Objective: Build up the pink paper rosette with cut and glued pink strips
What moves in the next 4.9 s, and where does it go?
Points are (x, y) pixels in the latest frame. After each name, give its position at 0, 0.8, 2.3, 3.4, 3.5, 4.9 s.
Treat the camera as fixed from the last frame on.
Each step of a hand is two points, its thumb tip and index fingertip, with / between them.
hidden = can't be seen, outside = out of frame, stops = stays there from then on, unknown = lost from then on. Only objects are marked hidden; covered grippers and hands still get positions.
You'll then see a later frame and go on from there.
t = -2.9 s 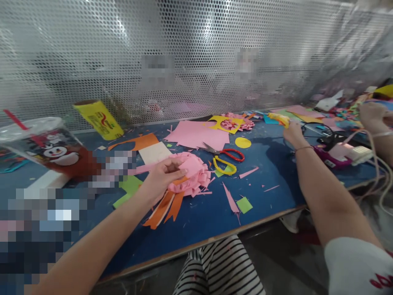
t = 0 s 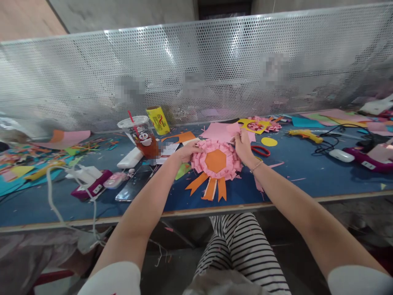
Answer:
pink paper rosette with orange center and ribbons: (216, 161) (218, 151) stops
left hand: (205, 153)/(207, 144) (205, 147)/(202, 141) (208, 148)/(203, 144) (208, 147)/(204, 144) (208, 146)/(205, 143) (208, 143)/(204, 139)

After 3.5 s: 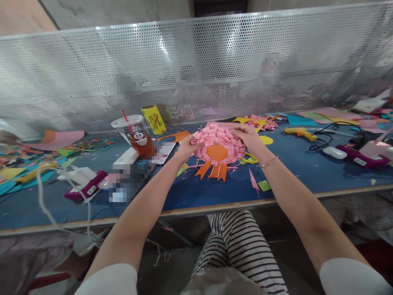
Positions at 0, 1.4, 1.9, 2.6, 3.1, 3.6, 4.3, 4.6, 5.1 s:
pink paper rosette with orange center and ribbons: (217, 151) (217, 149) (215, 147) (217, 145) (217, 143) (217, 132) stops
left hand: (204, 146)/(201, 142) (204, 142)/(200, 138) (202, 140)/(197, 135) (204, 140)/(198, 136) (207, 145)/(198, 131) (199, 141)/(198, 142) stops
right hand: (232, 132)/(231, 132) (240, 124)/(234, 129) (225, 140)/(228, 126) (226, 140)/(229, 124) (225, 140)/(230, 125) (232, 141)/(227, 136) (230, 142)/(223, 137) (231, 141)/(224, 137) (231, 139)/(226, 135)

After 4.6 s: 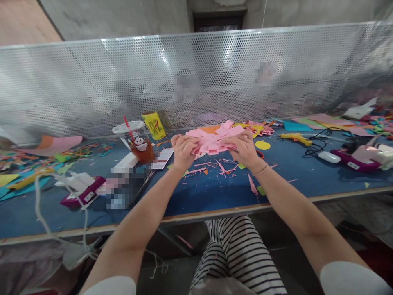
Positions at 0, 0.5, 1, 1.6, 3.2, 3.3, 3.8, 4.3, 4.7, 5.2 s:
pink paper rosette with orange center and ribbons: (213, 138) (214, 139) (216, 138) (213, 133) (222, 163) (222, 163) (225, 165) (231, 166) (231, 165) (223, 156)
left hand: (198, 145)/(197, 149) (197, 145)/(197, 149) (201, 146)/(201, 141) (200, 140)/(193, 136) (209, 150)/(205, 151) (209, 150)/(205, 152) (208, 152)/(205, 154) (211, 161)/(212, 151) (208, 161)/(211, 151) (204, 144)/(206, 139)
right hand: (230, 146)/(223, 143) (230, 145)/(226, 141) (230, 140)/(235, 124) (233, 135)/(233, 126) (229, 148)/(227, 143) (229, 148)/(227, 143) (230, 149)/(226, 143) (232, 149)/(227, 143) (232, 148)/(227, 142) (230, 143)/(229, 137)

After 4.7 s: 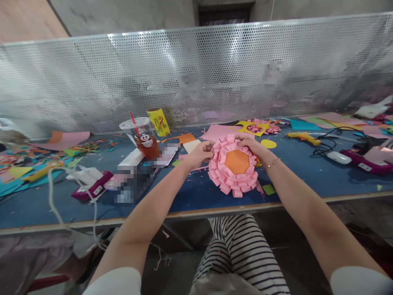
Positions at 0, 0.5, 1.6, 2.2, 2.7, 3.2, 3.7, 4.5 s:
pink paper rosette with orange center and ribbons: (236, 163) (228, 154) (223, 144) (224, 133) (222, 134) (223, 134) (224, 139) (224, 154)
left hand: (213, 158)/(217, 148) (210, 142)/(211, 137) (197, 133)/(202, 132) (210, 148)/(202, 133) (208, 146)/(200, 132) (206, 144)/(201, 133) (207, 142)/(204, 136) (201, 157)/(199, 155)
right hand: (237, 146)/(233, 140) (236, 140)/(235, 134) (235, 143)/(234, 134) (237, 136)/(237, 128) (242, 132)/(240, 132) (241, 132)/(235, 135) (235, 138)/(231, 139) (233, 150)/(238, 150)

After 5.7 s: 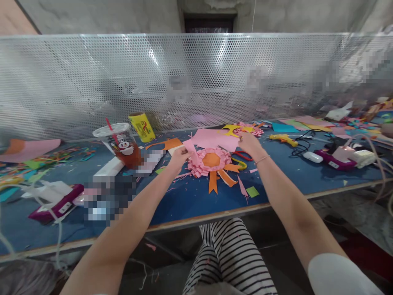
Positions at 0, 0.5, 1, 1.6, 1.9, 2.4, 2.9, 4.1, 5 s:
yellow hot glue gun: (284, 138) (279, 133) (276, 130) (236, 139) (231, 147) (230, 147) (235, 138) (251, 147) (251, 147)
pink paper strip: (190, 148) (199, 156) (202, 155) (205, 164) (206, 165) (205, 166) (205, 165) (202, 156) (207, 155)
left hand: (195, 153)/(194, 151) (202, 156)/(200, 157) (201, 156)/(201, 155) (205, 164)/(204, 168) (204, 166)/(206, 169) (205, 167)/(205, 171) (205, 165)/(206, 165) (201, 156)/(198, 154) (206, 160)/(209, 156)

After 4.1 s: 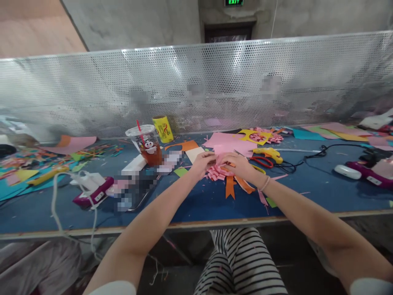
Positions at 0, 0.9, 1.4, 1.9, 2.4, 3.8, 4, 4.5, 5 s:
yellow hot glue gun: (269, 153) (269, 153) (269, 153) (269, 153) (269, 153) (269, 153) (265, 148) (261, 148) hidden
left hand: (219, 158)/(216, 156) (224, 163)/(227, 159) (227, 164)/(228, 159) (227, 166)/(227, 163) (226, 166)/(225, 165) (220, 159)/(217, 153) (222, 160)/(218, 153) (222, 161)/(217, 155) (221, 162)/(218, 157)
right hand: (222, 165)/(219, 166) (225, 161)/(231, 156) (226, 161)/(227, 158) (227, 157)/(228, 158) (226, 158)/(228, 157) (245, 146)/(243, 142) (256, 150)/(256, 147) (266, 155)/(264, 152) unknown

